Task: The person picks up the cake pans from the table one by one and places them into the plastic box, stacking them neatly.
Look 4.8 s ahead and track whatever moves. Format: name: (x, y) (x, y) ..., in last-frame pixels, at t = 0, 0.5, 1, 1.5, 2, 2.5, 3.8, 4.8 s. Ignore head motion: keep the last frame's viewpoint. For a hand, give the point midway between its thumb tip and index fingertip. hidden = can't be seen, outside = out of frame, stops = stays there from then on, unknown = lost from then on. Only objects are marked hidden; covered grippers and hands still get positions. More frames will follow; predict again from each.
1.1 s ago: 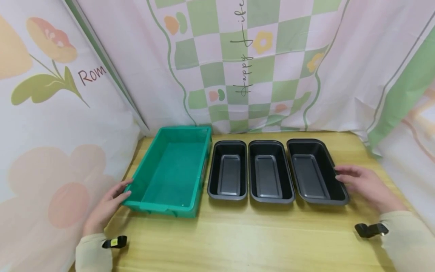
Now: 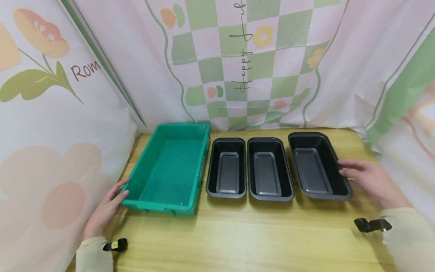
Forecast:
black loaf pan: (318, 165) (321, 155) (307, 150) (282, 148) (254, 148) (217, 148) (169, 162) (167, 166)
right hand: (347, 167) (350, 157) (336, 152) (310, 150) (281, 147) (246, 147) (191, 160) (186, 162)

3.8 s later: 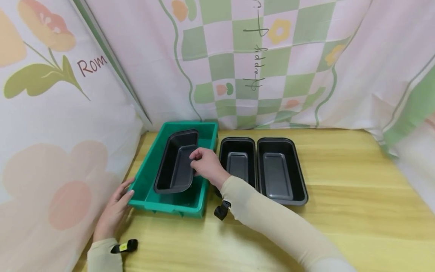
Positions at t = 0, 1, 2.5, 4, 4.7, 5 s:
right hand: (200, 161) (195, 162) (254, 154) (307, 173) stops

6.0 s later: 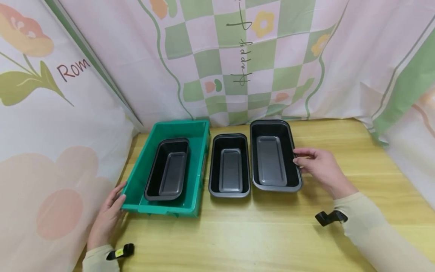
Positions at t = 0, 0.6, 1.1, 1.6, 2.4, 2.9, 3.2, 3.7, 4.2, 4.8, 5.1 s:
black loaf pan: (275, 156) (264, 153) (246, 152) (219, 150) (182, 157) (167, 161) (165, 163) (166, 165) (166, 166) (167, 169) (167, 169)
right hand: (302, 155) (292, 152) (273, 151) (248, 150) (211, 156) (195, 159) (192, 161) (189, 161) (187, 161) (190, 162) (195, 160)

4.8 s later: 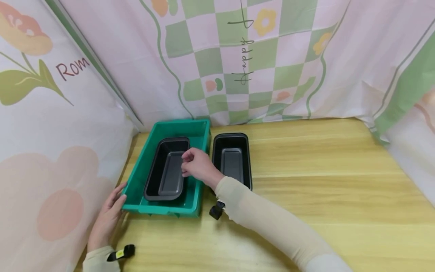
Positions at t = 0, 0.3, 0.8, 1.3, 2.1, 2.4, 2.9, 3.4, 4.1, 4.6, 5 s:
black loaf pan: (232, 162) (232, 162) (232, 162) (232, 162) (232, 162) (232, 162) (231, 165) (231, 165) (230, 161) (229, 158) (225, 155)
right hand: (191, 162) (196, 160) (216, 155) (242, 151) (260, 155) (259, 159) (257, 160) (257, 160) (257, 156) (257, 153) (254, 150)

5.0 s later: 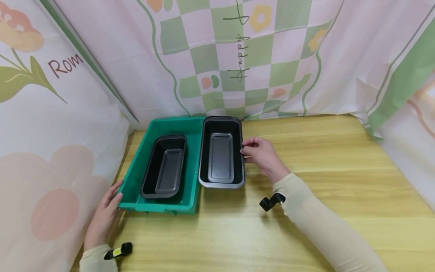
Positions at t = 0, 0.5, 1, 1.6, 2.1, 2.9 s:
black loaf pan: (222, 152) (206, 149) (183, 151) (164, 159) (159, 160) (163, 166)
right hand: (251, 147) (236, 144) (213, 146) (195, 152) (185, 152) (204, 145)

